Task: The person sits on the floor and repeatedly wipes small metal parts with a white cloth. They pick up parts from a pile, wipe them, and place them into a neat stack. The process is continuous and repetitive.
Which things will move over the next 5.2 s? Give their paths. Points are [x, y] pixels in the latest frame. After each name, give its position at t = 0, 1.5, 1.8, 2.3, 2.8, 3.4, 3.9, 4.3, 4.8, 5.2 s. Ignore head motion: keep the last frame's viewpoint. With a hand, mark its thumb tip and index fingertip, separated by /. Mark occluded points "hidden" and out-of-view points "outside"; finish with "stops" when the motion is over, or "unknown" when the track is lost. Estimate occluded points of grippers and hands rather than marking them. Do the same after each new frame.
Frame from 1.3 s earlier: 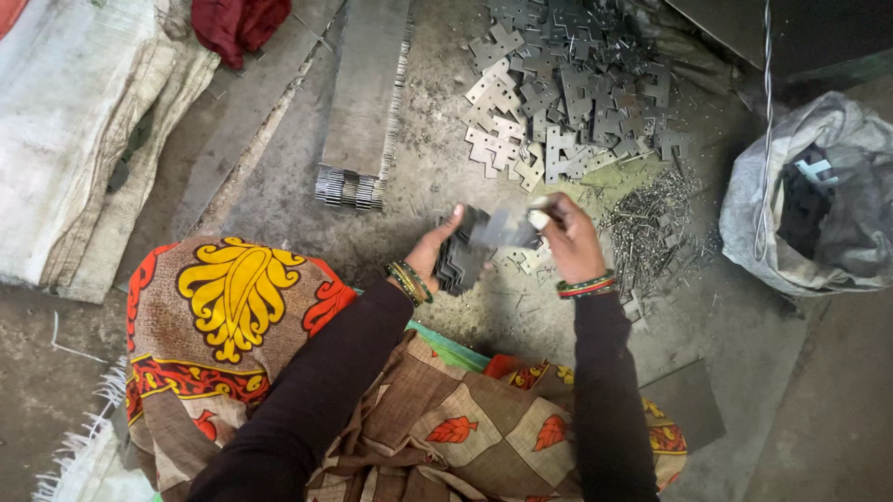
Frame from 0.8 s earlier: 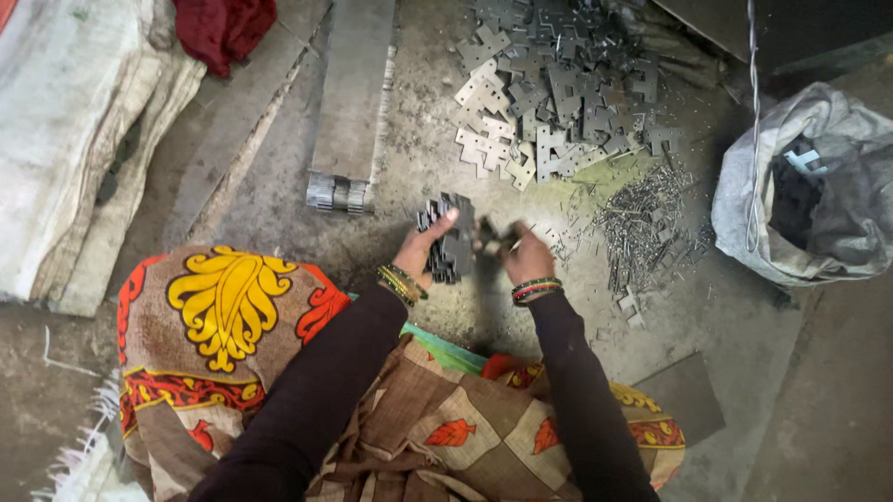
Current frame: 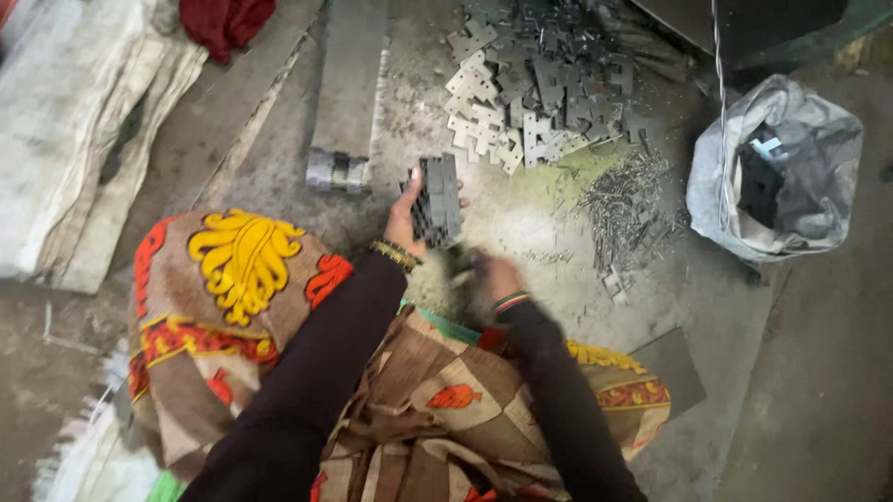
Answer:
stack of notched metal plates: [435, 202] [443, 235] [473, 227] [463, 233] [468, 227] [363, 52] outside outside hidden hidden
left hand: [413, 171]/[451, 170] [455, 223]/[452, 222] [461, 224]/[449, 207] [446, 251]/[448, 209] [447, 251]/[444, 203] [353, 93]/[337, 19] outside [372, 2]/outside unknown
right hand: [484, 269]/[489, 253] [475, 238]/[485, 225] [464, 258]/[493, 222] [464, 262]/[503, 226] [466, 253]/[493, 205] [374, 83]/[376, 15] outside [405, 37]/outside [474, 202]/[486, 174] [459, 198]/[465, 165]

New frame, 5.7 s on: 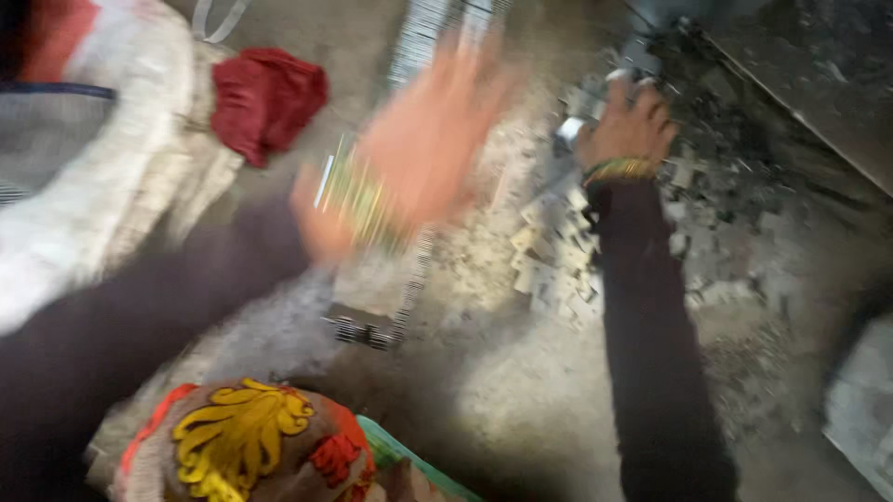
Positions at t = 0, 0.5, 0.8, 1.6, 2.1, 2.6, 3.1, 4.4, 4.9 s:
stack of notched metal plates: hidden hidden hidden hidden hidden hidden [466, 357] [455, 391] [468, 375]
pile of loose metal plates: [635, 188] [659, 188] [704, 216] [639, 275] [665, 249] stops
left hand: [502, 224]/[526, 140] [469, 497]/[475, 427] outside outside [472, 350]/[472, 334] [454, 314]/[465, 318] [452, 335]/[464, 320] [467, 356]/[485, 356] [484, 349]/[500, 356]
right hand: [580, 138]/[617, 90] [562, 159]/[590, 112] [574, 237]/[584, 188] [550, 371]/[559, 339] [562, 329]/[593, 304] [527, 361]/[543, 343] [526, 356]/[546, 337] [589, 364]/[620, 353] [597, 386]/[587, 365]

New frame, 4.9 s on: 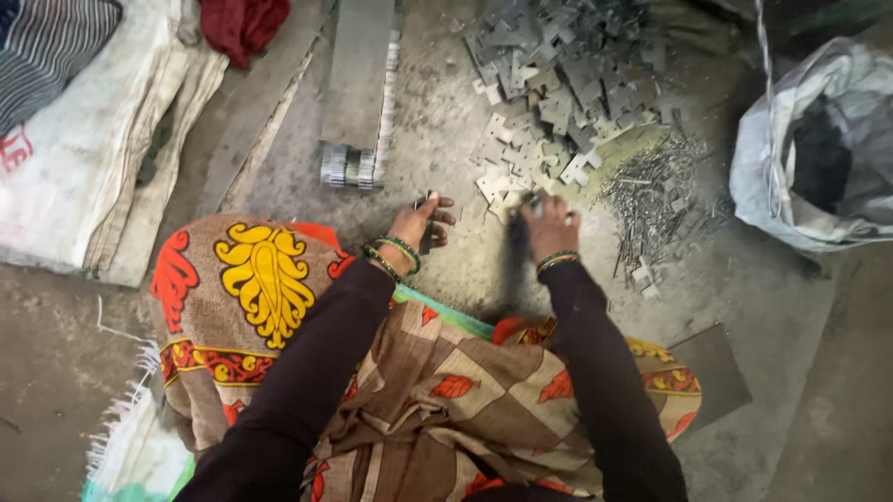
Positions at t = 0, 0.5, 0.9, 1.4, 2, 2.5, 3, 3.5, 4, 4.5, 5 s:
stack of notched metal plates: [424, 227] [444, 235] [428, 234] [425, 237] [427, 243] [430, 215] [422, 210] [421, 210] [438, 215] [428, 210] [436, 221]
left hand: [433, 198]/[448, 208] [437, 193]/[462, 217] [432, 188]/[452, 219] [436, 189]/[454, 221] [428, 190]/[448, 219] [429, 181]/[444, 196] [427, 183]/[435, 191] [423, 175]/[438, 188] [420, 170]/[458, 193] [430, 177]/[445, 189] [419, 171]/[451, 193]
right hand: [533, 226]/[522, 210] [516, 221]/[521, 207] [523, 208]/[529, 198] [509, 204]/[520, 197] [485, 251]/[490, 226] [490, 182]/[487, 155] [505, 219]/[501, 187] [508, 169]/[515, 151] [517, 207]/[529, 187] [536, 205]/[546, 183] [498, 215]/[505, 194]

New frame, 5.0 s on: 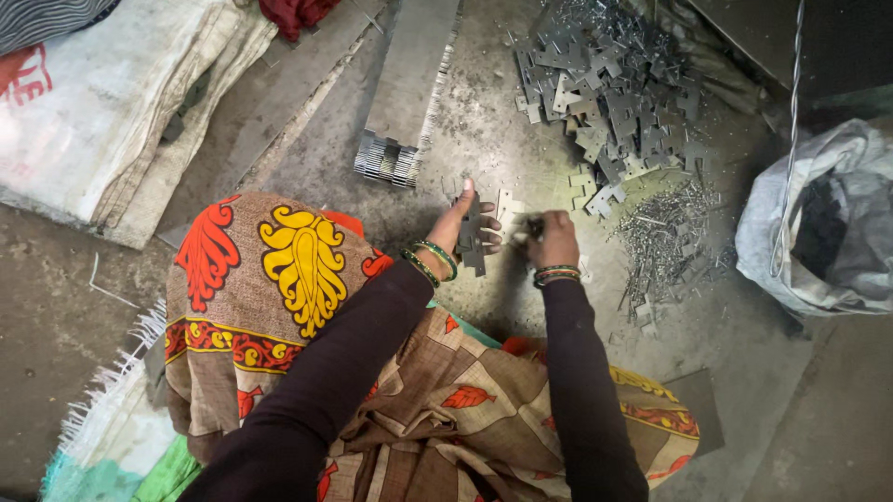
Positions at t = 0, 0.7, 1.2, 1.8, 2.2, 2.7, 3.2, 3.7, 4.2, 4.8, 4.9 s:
stack of notched metal plates: [472, 234] [461, 234] [456, 233] [454, 236] [477, 237] [475, 239] [489, 252] [492, 251] [488, 238] stops
left hand: [465, 183]/[489, 209] [464, 184]/[477, 213] [466, 196]/[471, 212] [469, 200]/[468, 218] [490, 206]/[491, 226] [489, 208]/[490, 227] [502, 215]/[513, 240] [499, 213]/[510, 242] [489, 209]/[504, 224] [501, 211]/[513, 222] [504, 215]/[512, 221]
right hand: [528, 237]/[539, 218] [516, 235]/[525, 231] [507, 232]/[523, 234] [500, 246]/[507, 240] [585, 287]/[594, 260] [575, 273]/[588, 259] [563, 260]/[576, 230] [570, 285]/[576, 257] [556, 247]/[557, 233] [594, 229]/[604, 223] [591, 233]/[604, 231]

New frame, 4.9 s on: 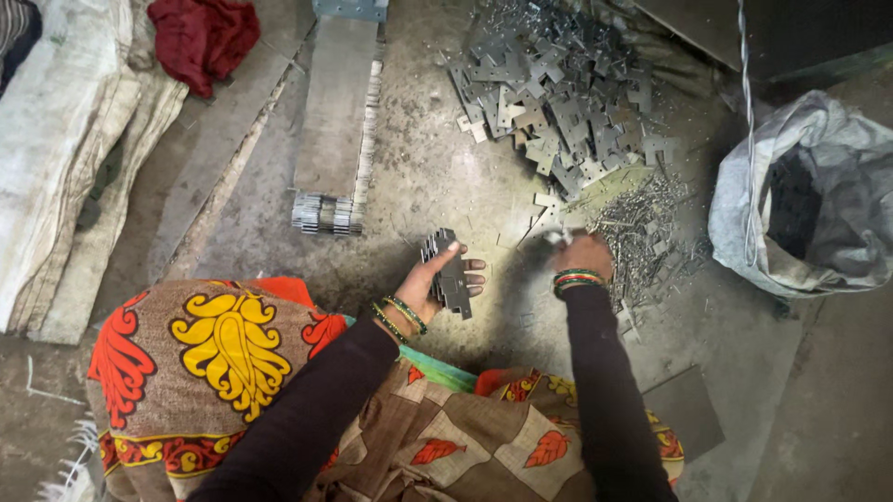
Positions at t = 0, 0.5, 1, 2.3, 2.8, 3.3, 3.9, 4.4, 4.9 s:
stack of notched metal plates: [446, 272] [429, 259] [433, 261] [439, 251] [440, 258] [449, 262] [451, 256] [448, 266] [453, 281]
pile of loose metal plates: [555, 112] [555, 112] [555, 112] [555, 112] [532, 111] [501, 140] stops
right hand: [558, 243]/[572, 239] [502, 258]/[503, 265] [514, 230]/[529, 223] [672, 115]/[672, 120] [572, 176]/[571, 156] [541, 245]/[554, 219] [525, 260]/[538, 226] [494, 268]/[501, 233] [503, 267]/[508, 253]

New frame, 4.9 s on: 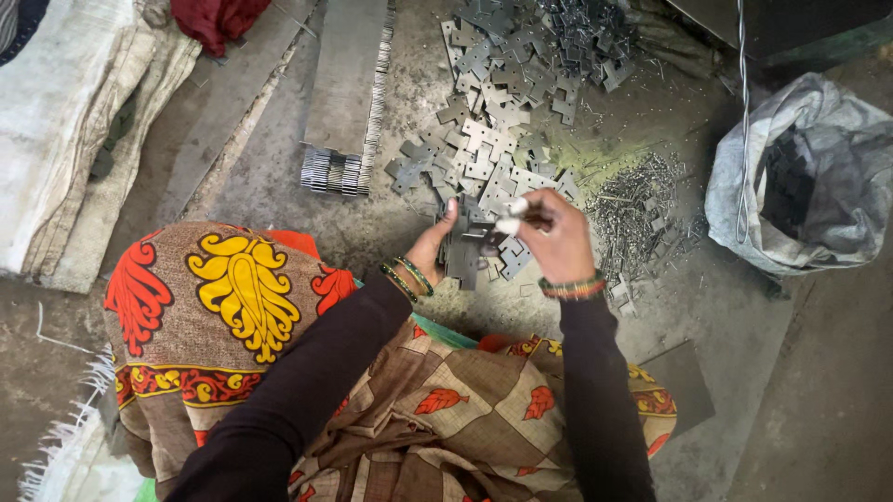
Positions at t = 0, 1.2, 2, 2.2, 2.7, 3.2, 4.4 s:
stack of notched metal plates: [458, 244] [437, 220] [445, 221] [447, 218] [455, 216] [443, 209] [445, 213]
left hand: [450, 203]/[483, 219] [439, 198]/[454, 198] [449, 201]/[463, 201] [452, 204]/[462, 196] stops
right hand: [505, 228]/[510, 214] [522, 257]/[512, 235] [520, 220]/[519, 205] [521, 207]/[502, 190] [536, 200]/[543, 167] [517, 218]/[524, 194] [519, 222]/[527, 205]

